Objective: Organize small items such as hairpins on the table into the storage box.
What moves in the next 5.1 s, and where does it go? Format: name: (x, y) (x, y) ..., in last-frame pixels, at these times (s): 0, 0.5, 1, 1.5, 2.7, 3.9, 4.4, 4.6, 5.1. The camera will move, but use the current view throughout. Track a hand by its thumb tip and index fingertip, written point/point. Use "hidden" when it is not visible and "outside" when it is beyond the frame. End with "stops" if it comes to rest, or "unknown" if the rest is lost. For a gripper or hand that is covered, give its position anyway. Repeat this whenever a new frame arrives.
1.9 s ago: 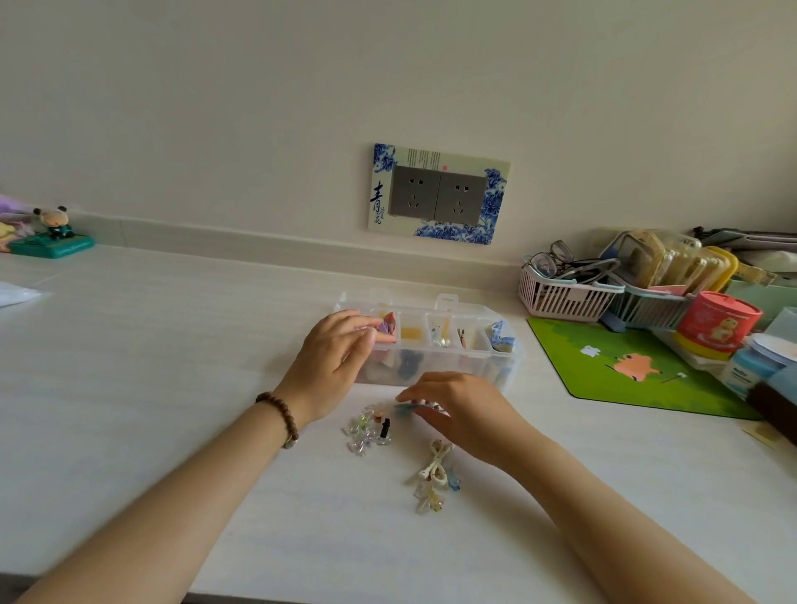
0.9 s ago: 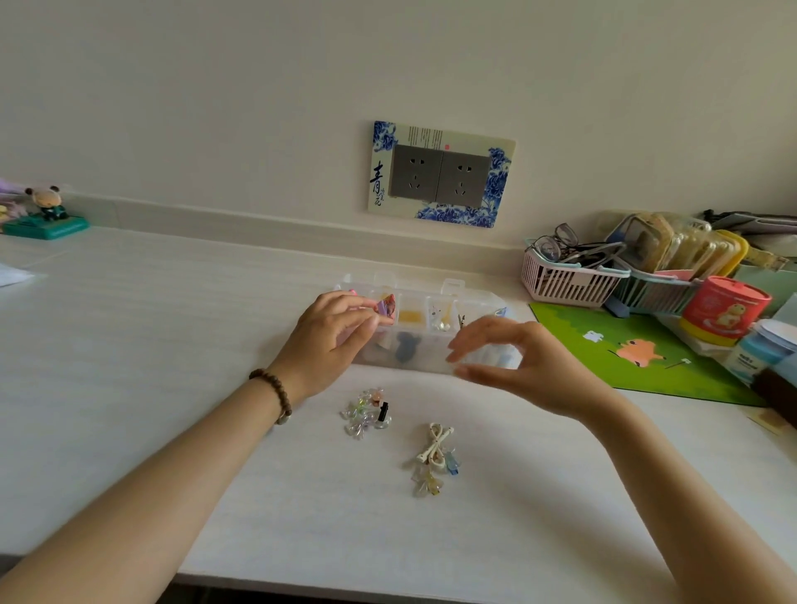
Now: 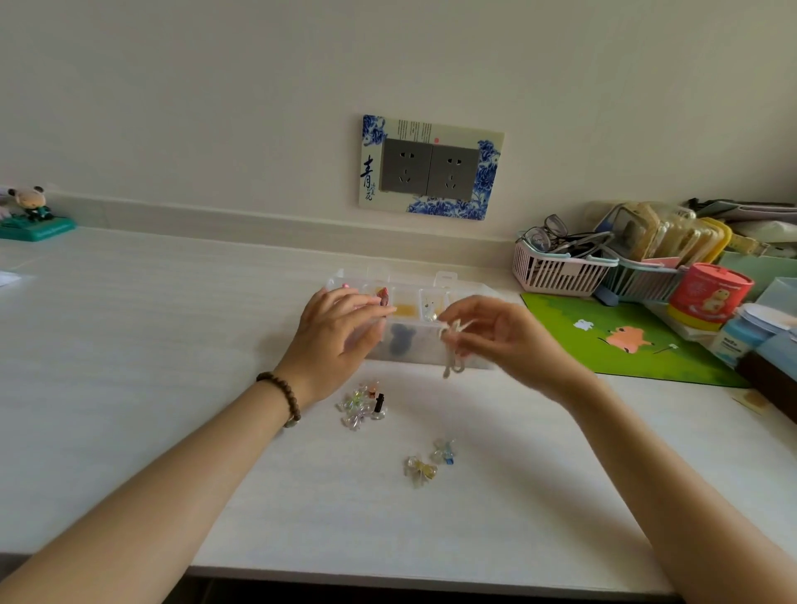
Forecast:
cream bow hair clip: (453, 347) (460, 309) (461, 317) stops
small black and clear claw clip: (379, 405) (379, 405) (379, 405) (379, 405) (379, 405) (379, 405) (386, 403) (405, 397) (464, 306)
right hand: (447, 343)/(442, 326) (461, 288)/(460, 298) (443, 420)/(432, 409) (440, 459)/(439, 428) (419, 451)/(413, 439) (437, 310)/(433, 307) (370, 419)/(374, 402) (390, 409)/(388, 397) (463, 292)/(469, 292)

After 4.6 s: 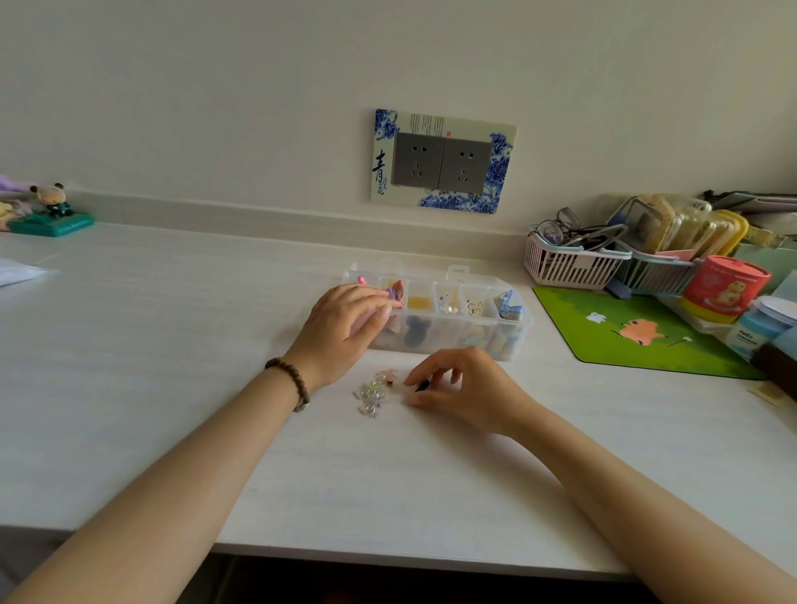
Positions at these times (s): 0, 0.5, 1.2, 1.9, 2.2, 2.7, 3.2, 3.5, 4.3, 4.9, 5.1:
small black and clear claw clip: (422, 386) (479, 298) hidden hidden hidden hidden hidden hidden hidden hidden hidden
small clear orange claw clip: (389, 379) (389, 379) (388, 380) (464, 294) hidden hidden hidden hidden hidden hidden hidden
small clear green claw clip: (371, 392) (371, 392) (371, 392) (371, 392) (371, 392) (371, 392) (442, 384) (471, 390) (473, 401) hidden hidden
small clear purple claw clip: (369, 407) (369, 407) (369, 407) (369, 407) (369, 407) (369, 407) (433, 390) (456, 391) (437, 383) (445, 379) (450, 373)
left hand: (386, 304)/(400, 304) (387, 305)/(401, 305) (381, 299)/(401, 303) (383, 300)/(401, 303) (381, 300)/(400, 301) (384, 317)/(383, 315) (404, 363)/(409, 361) (465, 404)/(460, 382) (435, 386)/(431, 382) (447, 388)/(439, 380) (454, 382)/(441, 375)
right hand: (407, 398)/(405, 387) (478, 283)/(483, 284) (395, 375)/(380, 363) (467, 292)/(462, 282) (486, 293)/(481, 283) (382, 395)/(368, 369) (432, 398)/(430, 382) (474, 417)/(463, 371) (458, 411)/(455, 399) (498, 289)/(492, 273) (512, 292)/(506, 282)

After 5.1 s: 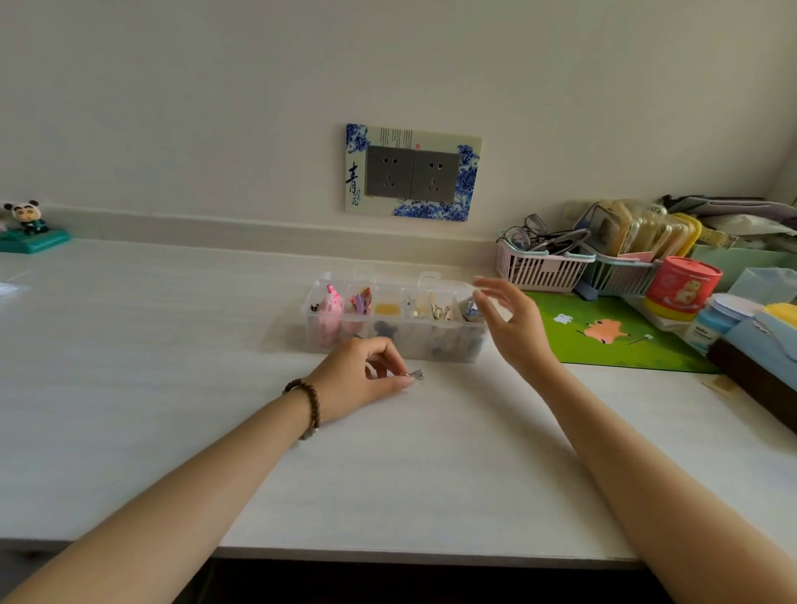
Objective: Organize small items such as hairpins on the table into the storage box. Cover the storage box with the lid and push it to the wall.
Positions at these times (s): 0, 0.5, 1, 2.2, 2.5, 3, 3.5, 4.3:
clear storage box with yellow-handled lid: (397, 321) (397, 321) (397, 321) (395, 315) (394, 318) (395, 316) (394, 314) (434, 279)
small clear purple claw clip: (415, 375) (450, 281) hidden hidden hidden hidden hidden hidden
left hand: (416, 383)/(405, 377) (449, 282)/(446, 279) (370, 251)/(366, 244) (347, 246)/(339, 246) (340, 263)/(341, 270) (348, 290)/(342, 267) (339, 285)/(327, 300) (391, 252)/(382, 276)
right hand: (475, 296)/(469, 286) (485, 295)/(464, 290) (468, 297)/(467, 281) (468, 265)/(464, 258) (474, 275)/(466, 271) (468, 303)/(461, 285) (470, 302)/(472, 310) (486, 270)/(505, 245)

